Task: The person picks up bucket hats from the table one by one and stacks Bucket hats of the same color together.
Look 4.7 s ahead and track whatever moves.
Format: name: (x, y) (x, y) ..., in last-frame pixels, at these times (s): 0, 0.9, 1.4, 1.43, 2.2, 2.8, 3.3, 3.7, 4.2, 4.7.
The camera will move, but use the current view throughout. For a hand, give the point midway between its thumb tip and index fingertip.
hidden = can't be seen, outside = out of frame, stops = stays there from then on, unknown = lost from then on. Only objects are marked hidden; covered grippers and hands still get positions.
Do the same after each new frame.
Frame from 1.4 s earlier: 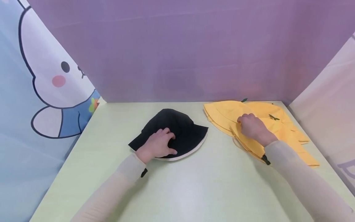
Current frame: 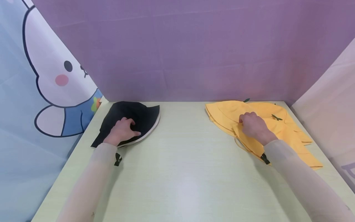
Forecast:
black bucket hat: (128, 121) (119, 119) stops
yellow bucket hat with sprout: (278, 136) (276, 137) (266, 140) (265, 140) (247, 144) (226, 148) (220, 154) stops
left hand: (135, 129) (127, 125) (127, 125) (127, 125) (127, 125) (127, 125) (127, 125) (127, 125) (127, 125) (131, 126)
right hand: (240, 125) (244, 125) (242, 127) (242, 127) (224, 134) (197, 140) (185, 150) (187, 151) (220, 137) (244, 142)

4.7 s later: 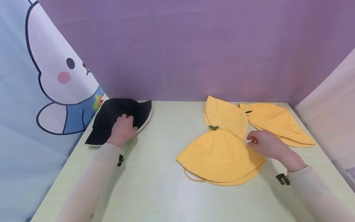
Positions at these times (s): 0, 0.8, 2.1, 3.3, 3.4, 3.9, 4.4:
yellow bucket hat with sprout: (220, 157) (220, 156) (205, 153) (191, 154) stops
left hand: (133, 125) (180, 148) (166, 148) (153, 148) stops
right hand: (246, 143) (253, 156) (239, 151) (226, 153) (226, 152) (238, 144) (241, 146)

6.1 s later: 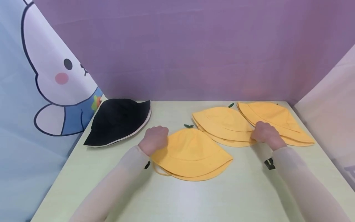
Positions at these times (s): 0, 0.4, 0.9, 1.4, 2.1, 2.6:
left hand: (163, 139) (179, 128) (189, 117) (195, 112) (197, 117) (195, 118)

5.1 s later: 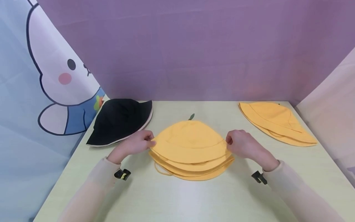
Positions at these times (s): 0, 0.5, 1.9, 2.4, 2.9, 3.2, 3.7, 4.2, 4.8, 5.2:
left hand: (153, 144) (153, 150) (161, 147) (174, 157) (177, 155) stops
right hand: (227, 145) (225, 151) (221, 146) (207, 159) (209, 156) (209, 156) (216, 147) (240, 126) (259, 127) (258, 128)

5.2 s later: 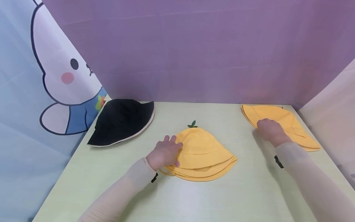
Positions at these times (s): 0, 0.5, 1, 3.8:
yellow bucket hat with sprout: (281, 126) (279, 126) (265, 125) (256, 129)
left hand: (179, 158) (179, 158) (179, 158) (211, 132)
right hand: (260, 131) (262, 132) (255, 139) (293, 133)

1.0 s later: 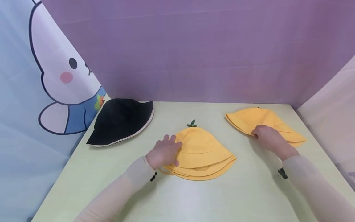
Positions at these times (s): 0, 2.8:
yellow bucket hat with sprout: (263, 125) (255, 128)
left hand: (179, 157) (211, 131)
right hand: (254, 138) (291, 132)

